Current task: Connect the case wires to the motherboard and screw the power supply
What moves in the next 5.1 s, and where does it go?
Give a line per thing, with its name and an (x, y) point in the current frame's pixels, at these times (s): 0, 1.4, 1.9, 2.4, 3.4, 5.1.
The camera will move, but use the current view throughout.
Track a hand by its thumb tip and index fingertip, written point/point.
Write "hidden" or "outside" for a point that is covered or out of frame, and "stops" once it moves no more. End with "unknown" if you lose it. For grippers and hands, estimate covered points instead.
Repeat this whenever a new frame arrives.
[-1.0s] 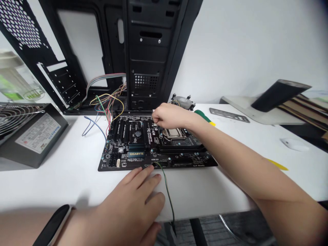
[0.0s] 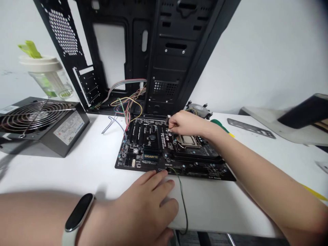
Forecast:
green and yellow screwdriver: (222, 128) (222, 128) (222, 128) (222, 128) (226, 119) hidden
power supply unit with fan grille and cables: (42, 124) (42, 124) (42, 124) (42, 124) (49, 132) (94, 154)
left hand: (173, 233)/(172, 206) (167, 224)/(165, 198) unknown
right hand: (173, 130)/(174, 133) (177, 133)/(167, 131) (289, 111)/(274, 109) (252, 154)/(250, 152) (221, 123)/(221, 115) (4, 37)/outside

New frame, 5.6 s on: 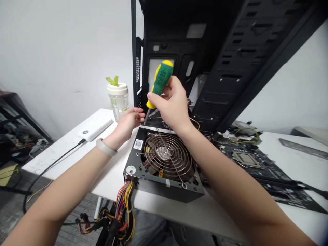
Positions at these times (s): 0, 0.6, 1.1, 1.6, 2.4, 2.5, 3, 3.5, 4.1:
green and yellow screwdriver: (159, 85) (153, 92) (153, 92) (155, 92) (158, 91) (159, 90) (157, 92) stops
left hand: (141, 116)/(142, 111) (147, 123)/(148, 122) (147, 126)/(149, 123) (144, 128)/(149, 124) stops
right hand: (147, 93)/(152, 83) (143, 100)/(148, 90) (143, 101)/(149, 93) (144, 100)/(151, 93) (145, 98)/(158, 94) (146, 99)/(158, 95) (145, 100)/(157, 95) (145, 98)/(156, 93) (144, 99)/(150, 92)

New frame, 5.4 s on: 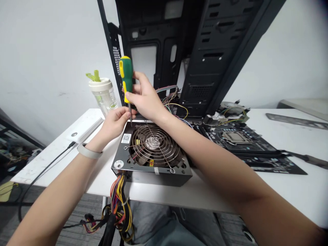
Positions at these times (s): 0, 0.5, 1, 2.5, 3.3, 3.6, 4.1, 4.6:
green and yellow screwdriver: hidden (123, 83) (120, 82) (121, 83) (128, 81) (131, 80) (122, 82) (124, 81)
left hand: (136, 112)/(134, 119) (138, 117)/(129, 121) (135, 116)/(136, 120) (136, 118)/(133, 122) (136, 118)/(134, 121) (139, 120)/(131, 122) (137, 119)/(135, 122) (138, 120)/(127, 121)

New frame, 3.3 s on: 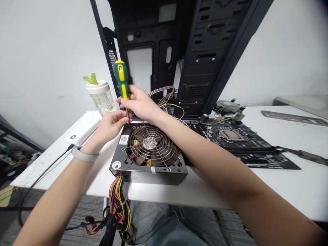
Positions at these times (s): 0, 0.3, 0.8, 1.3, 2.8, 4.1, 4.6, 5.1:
right hand: (119, 101)/(119, 94) (117, 105)/(122, 97) (120, 103)/(118, 93) (116, 105)/(120, 98) (125, 101)/(121, 91) (122, 105)/(121, 97) (118, 110)/(122, 101) (120, 105)/(117, 98)

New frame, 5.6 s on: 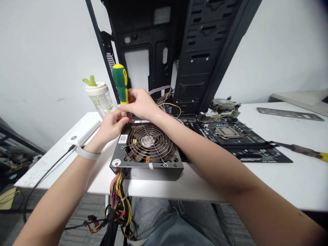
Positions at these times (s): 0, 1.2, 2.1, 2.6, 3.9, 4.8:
green and yellow screwdriver: (122, 87) (128, 76) (99, 111) (101, 114) (97, 112) (93, 113)
right hand: (117, 107)/(121, 103) (118, 100)/(125, 97) (94, 143)/(96, 133) (90, 145)/(103, 131) (84, 144)/(93, 133) (91, 144)/(90, 124)

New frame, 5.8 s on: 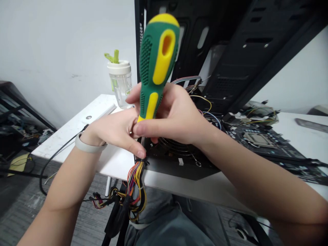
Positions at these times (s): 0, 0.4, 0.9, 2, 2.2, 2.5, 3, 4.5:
green and yellow screwdriver: (154, 81) (145, 82) (155, 83) (160, 85) (133, 90) (142, 86) (164, 87) (148, 87)
left hand: (155, 153)/(144, 143) (145, 151)/(131, 142) (154, 155)/(144, 145) (150, 154)/(144, 148) (146, 155)/(146, 150) (146, 152)/(149, 151) (152, 154)/(144, 150) (142, 151)/(144, 150)
right hand: (127, 127)/(125, 103) (143, 126)/(127, 99) (130, 129)/(124, 104) (131, 134)/(129, 115) (141, 135)/(114, 110) (143, 133)/(113, 102) (127, 139)/(134, 124) (150, 129)/(116, 99)

